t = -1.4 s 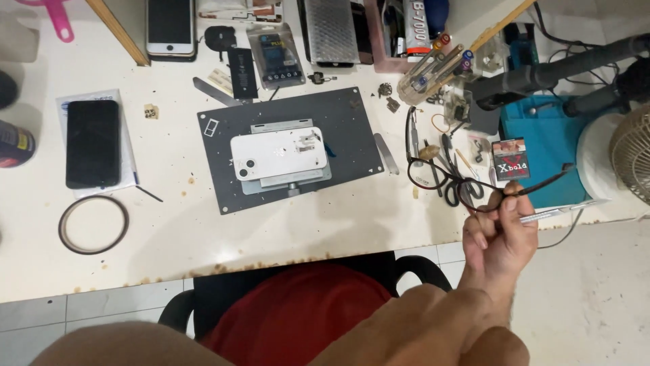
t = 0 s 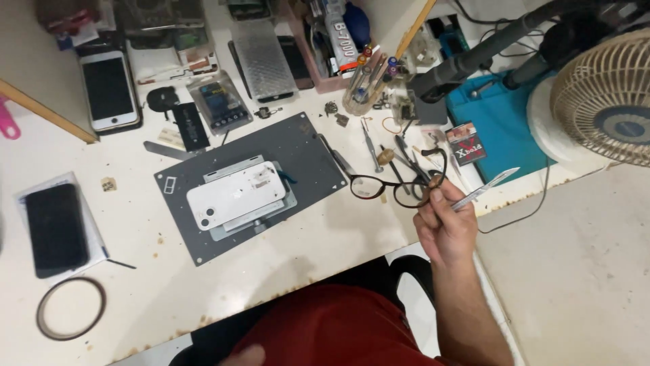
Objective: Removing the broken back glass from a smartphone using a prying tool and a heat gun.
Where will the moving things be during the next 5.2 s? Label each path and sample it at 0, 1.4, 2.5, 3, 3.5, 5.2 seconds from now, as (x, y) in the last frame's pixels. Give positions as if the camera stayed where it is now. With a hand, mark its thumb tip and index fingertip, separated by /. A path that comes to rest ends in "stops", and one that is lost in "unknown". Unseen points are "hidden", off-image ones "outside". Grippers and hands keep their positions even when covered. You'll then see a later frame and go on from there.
left hand: outside/(203, 343) (286, 205)/(276, 178) outside unknown
right hand: (434, 191)/(430, 186) (440, 191)/(434, 184) (439, 190)/(436, 185) (437, 191)/(433, 187) (432, 194)/(428, 187) (516, 324)/(541, 342)

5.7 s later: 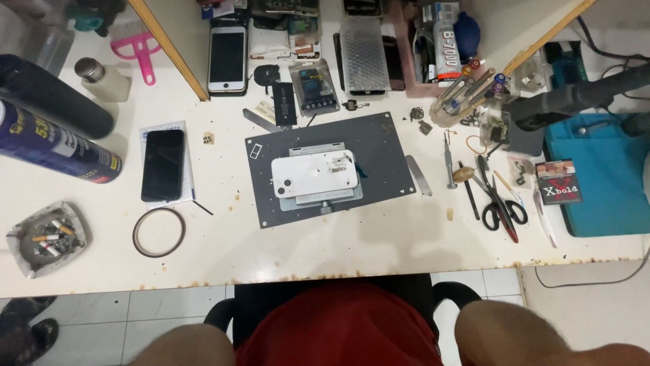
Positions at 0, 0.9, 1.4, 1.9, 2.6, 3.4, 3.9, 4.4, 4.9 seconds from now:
metal scalpel: hidden (369, 165) (353, 164) (352, 165) (350, 165) (349, 163) (347, 162) (352, 159) (348, 164)

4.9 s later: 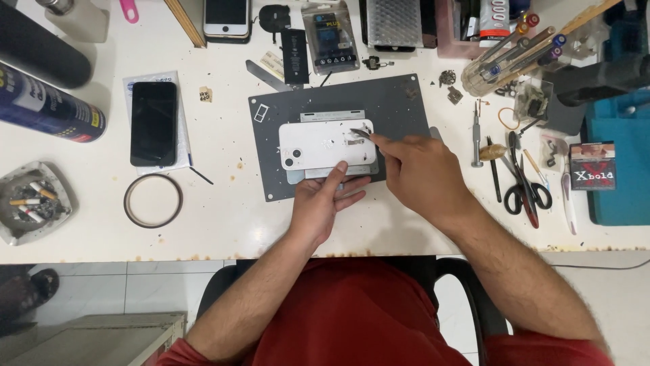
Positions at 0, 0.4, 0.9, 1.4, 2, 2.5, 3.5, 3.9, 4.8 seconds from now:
metal scalpel: (365, 135) (377, 143) (377, 144) (364, 135) (361, 134) (385, 134) (383, 115) (395, 127) (368, 139)
left hand: (346, 163)/(353, 176) (349, 164)/(354, 175) (347, 165)/(352, 174) (346, 161)/(354, 171) (346, 165)/(353, 177) (342, 167)/(346, 179) (354, 207)/(345, 191) (325, 207)/(327, 213) (344, 173)/(348, 187)
right hand: (391, 150)/(380, 143) (388, 163)/(374, 148) (389, 159)/(375, 147) (392, 154)/(379, 142) (389, 154)/(374, 140) (396, 145)/(392, 132) (348, 164)/(381, 145) (400, 143)/(401, 133) (390, 155)/(385, 146)

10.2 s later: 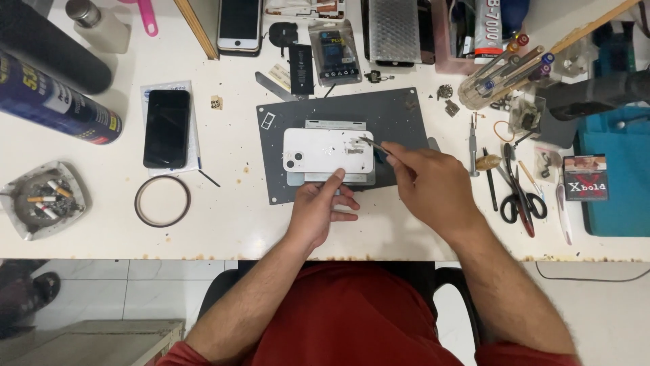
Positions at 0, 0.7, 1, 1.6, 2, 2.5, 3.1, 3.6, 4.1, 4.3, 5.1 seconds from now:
metal scalpel: (380, 148) (528, 160) (534, 157) (406, 129) (401, 130) (392, 128) (387, 128) (404, 118) (437, 123) (435, 126) (427, 135)
small amber needle-tip bottle: (487, 163) (490, 162) (500, 155) (387, 140) (378, 141) (370, 140) (368, 139) (377, 138) (405, 139) (404, 140) (398, 148)
left hand: (342, 171)/(349, 190) (271, 215)/(270, 228) (253, 210)/(244, 210) (248, 209)/(246, 211) (249, 208)/(247, 212) (248, 210)/(247, 212) (248, 212)/(248, 214) (246, 210)/(246, 213) (246, 211)/(247, 213) (246, 212)/(247, 215) (337, 169)/(346, 177)
right hand: (397, 157)/(392, 149) (486, 165)/(510, 156) (486, 154)/(501, 153) (382, 144)/(388, 135) (380, 136)/(379, 136) (372, 133)/(373, 134) (369, 132)/(372, 132) (386, 129)/(376, 130) (408, 141)/(399, 129) (409, 144)/(400, 132) (398, 150)/(396, 141)

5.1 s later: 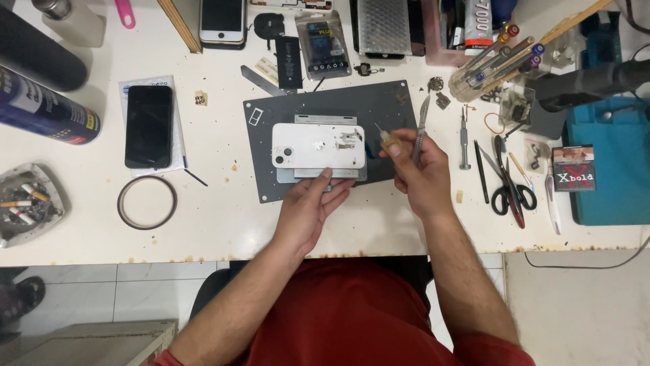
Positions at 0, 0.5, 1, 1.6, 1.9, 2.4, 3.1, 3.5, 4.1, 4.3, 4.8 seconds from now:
metal scalpel: (420, 130) (406, 123) (397, 118) (385, 118) (383, 121) (379, 123) (381, 127) (382, 128) (410, 119) (451, 121) (536, 120)
small amber needle-tip bottle: (391, 143) (382, 137) (373, 135) (367, 137) (365, 139) (362, 141) (362, 144) (361, 144) (384, 136) (418, 142) (504, 127)
left hand: (330, 166)/(339, 174) (331, 163)/(337, 177) (329, 162)/(337, 178) (328, 165)/(337, 179) (328, 165)/(336, 178) (330, 166)/(336, 178) (328, 167)/(334, 180) (329, 168)/(335, 180) (329, 167)/(331, 180) (330, 175)/(329, 185) (331, 182)/(330, 186)
right hand: (391, 146)/(389, 136) (381, 133)/(379, 128) (372, 126)/(371, 126) (364, 128)/(365, 130) (362, 133)/(366, 133) (358, 134)/(363, 134) (359, 139)/(362, 137) (361, 137)/(363, 134) (383, 135)/(385, 130) (419, 144)/(429, 134) (493, 129)/(509, 117)

